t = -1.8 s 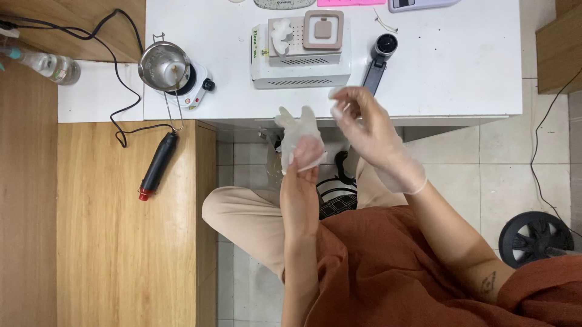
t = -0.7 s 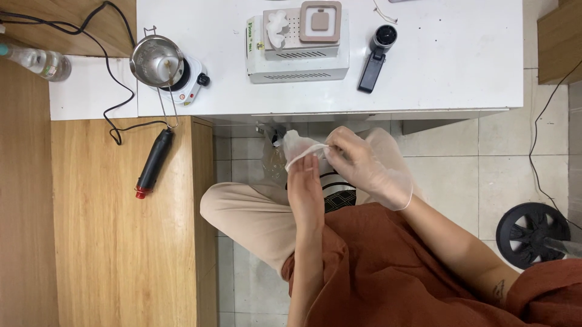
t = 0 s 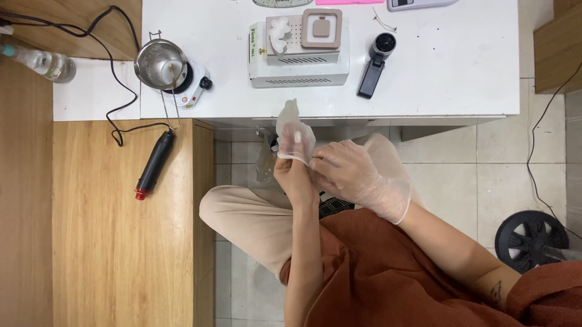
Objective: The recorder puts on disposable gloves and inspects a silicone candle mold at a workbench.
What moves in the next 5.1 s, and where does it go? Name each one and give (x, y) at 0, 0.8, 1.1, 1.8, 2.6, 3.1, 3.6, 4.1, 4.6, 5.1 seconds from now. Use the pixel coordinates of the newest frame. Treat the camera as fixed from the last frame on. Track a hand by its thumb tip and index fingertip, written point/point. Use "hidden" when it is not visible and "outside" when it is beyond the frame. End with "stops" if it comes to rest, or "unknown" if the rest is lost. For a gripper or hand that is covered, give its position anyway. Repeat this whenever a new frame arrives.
translucent disposable glove: (295, 134) (299, 117) (296, 121) (292, 106) (303, 129) (295, 134) (292, 155) (294, 154) (310, 152) (313, 150)
left hand: (299, 143)/(292, 128) (305, 129)/(295, 114) (296, 122)/(290, 133) (282, 107)/(292, 99) (275, 126)/(313, 115) (264, 135)/(308, 116) (246, 153)/(296, 124) (233, 159)/(301, 116) (270, 162)/(310, 131) (290, 164)/(305, 140)
right hand: (316, 174)/(316, 167) (309, 129)/(322, 127) (303, 143)/(312, 139) (298, 150)/(307, 151) (301, 177)/(315, 179) (305, 183)/(315, 188) (357, 127)/(360, 106) (345, 138)/(342, 132) (351, 130)/(359, 134) (364, 115)/(370, 117)

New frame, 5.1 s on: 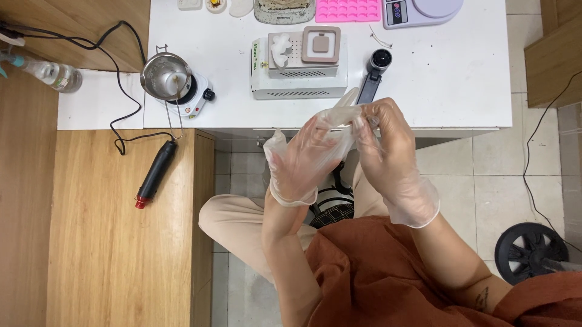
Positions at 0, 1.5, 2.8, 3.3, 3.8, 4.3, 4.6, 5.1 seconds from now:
translucent disposable glove: (307, 154) (308, 153) (306, 154) (297, 141) (284, 123) (264, 116) (267, 116) (293, 122)
left hand: (286, 169)/(300, 147) (305, 162)/(311, 139) (308, 123)/(314, 94) (270, 151)/(290, 125) (279, 133)/(269, 106) (238, 123)/(243, 85) (241, 135)/(253, 111) (279, 135)/(288, 115)
right hand: (353, 120)/(359, 122) (350, 127)/(351, 121) (348, 131)/(352, 127) (312, 187)/(316, 163) (308, 140)/(319, 116) (291, 141)/(301, 119) (288, 154)/(299, 125) (325, 103)/(322, 103)

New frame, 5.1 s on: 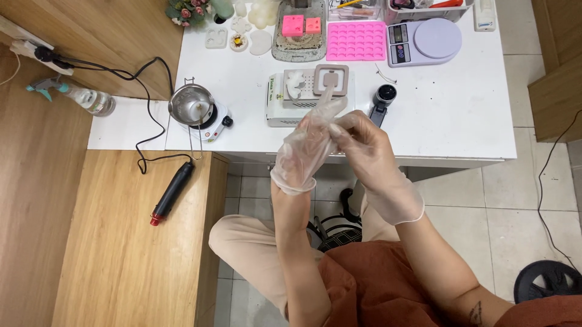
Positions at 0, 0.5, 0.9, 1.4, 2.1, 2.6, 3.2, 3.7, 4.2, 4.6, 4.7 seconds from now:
translucent disposable glove: (304, 147) (297, 149) (303, 150) (265, 144) (279, 131) (288, 122) (287, 144) (286, 112) (281, 104) (284, 103) (279, 100)
left hand: (291, 158)/(299, 142) (275, 132)/(315, 93) (301, 175)/(303, 153) (233, 154)/(237, 116) (263, 127)/(267, 109) (286, 112)/(281, 103) (293, 135)/(291, 127) (316, 101)/(307, 71) (289, 88)/(282, 73) (266, 76)/(285, 69) (226, 93)/(299, 42)
right hand: (332, 131)/(329, 131) (332, 141)/(329, 145) (336, 139)/(331, 147) (311, 180)/(327, 146) (305, 159)/(309, 153) (312, 144)/(313, 137) (322, 144)/(320, 121) (309, 146)/(316, 123) (309, 142)/(314, 140) (305, 157)/(309, 155) (304, 155)/(317, 161)

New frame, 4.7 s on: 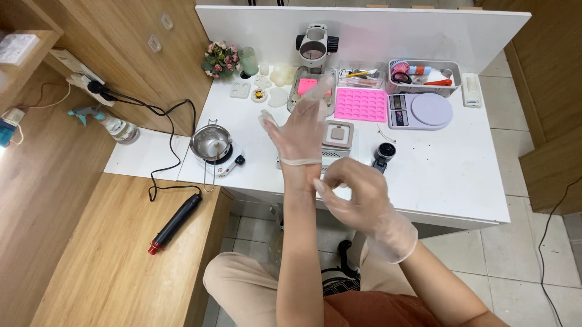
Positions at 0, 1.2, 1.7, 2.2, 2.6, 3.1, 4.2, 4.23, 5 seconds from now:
translucent disposable glove: (300, 129) (347, 174) (331, 179) (329, 187) (324, 188) (291, 168) (289, 138) (290, 139) (306, 144)
left hand: (258, 118)/(320, 85) (286, 160)/(354, 101) (265, 172)/(320, 117) (278, 201)/(324, 127) (265, 201)/(323, 131) (235, 180)/(256, 123) (257, 125)/(271, 93) (262, 125)/(272, 92) (315, 137)/(311, 114)
right hand: (317, 180)/(327, 186) (421, 76)/(409, 72) (398, 132)/(387, 133) (384, 164)/(387, 149) (403, 140)/(406, 137) (341, 205)/(355, 166) (319, 186)/(324, 176) (319, 184)/(325, 170) (323, 174)/(332, 179)

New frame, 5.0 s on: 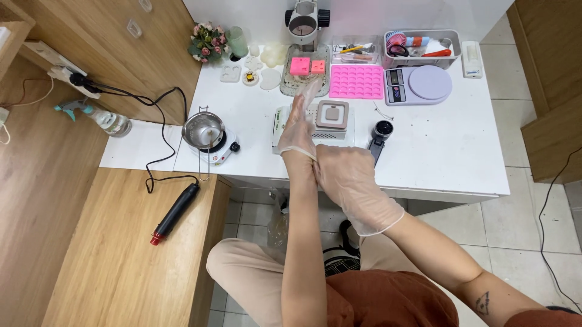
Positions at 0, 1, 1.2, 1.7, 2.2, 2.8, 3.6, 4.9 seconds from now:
translucent disposable glove: (298, 129) (304, 118) (307, 117) (306, 117) (297, 129) (294, 115) (288, 125) (295, 142)
left hand: (307, 121)/(302, 98) (305, 93)/(290, 106) (304, 88)/(282, 86) (307, 91)/(296, 92) (277, 106)/(285, 95) (314, 88)/(278, 69) (319, 112)/(301, 82) (327, 130)/(315, 89)
right hand: (317, 159)/(326, 164) (321, 138)/(321, 126) (318, 143)/(326, 131) (319, 164)/(327, 173) (315, 172)/(326, 181) (311, 167)/(325, 177) (313, 144)/(313, 133) (303, 144)/(310, 106)

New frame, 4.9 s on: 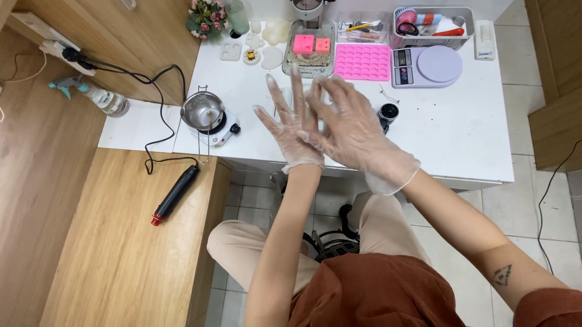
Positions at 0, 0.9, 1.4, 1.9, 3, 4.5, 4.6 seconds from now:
translucent disposable glove: (295, 132) (303, 144) (305, 152) (293, 154) (303, 139) (308, 186) (308, 186)
left hand: (328, 120)/(316, 76) (342, 129)/(327, 89) (350, 131)/(331, 91) (251, 117)/(278, 78) (312, 98)/(285, 67) (270, 153)/(333, 110) (269, 152)/(335, 109)
right hand: (303, 135)/(311, 94) (302, 145)/(309, 106) (308, 147)/(315, 115) (377, 123)/(377, 93) (316, 178)/(331, 146) (327, 172)/(332, 148) (328, 170)/(332, 147)

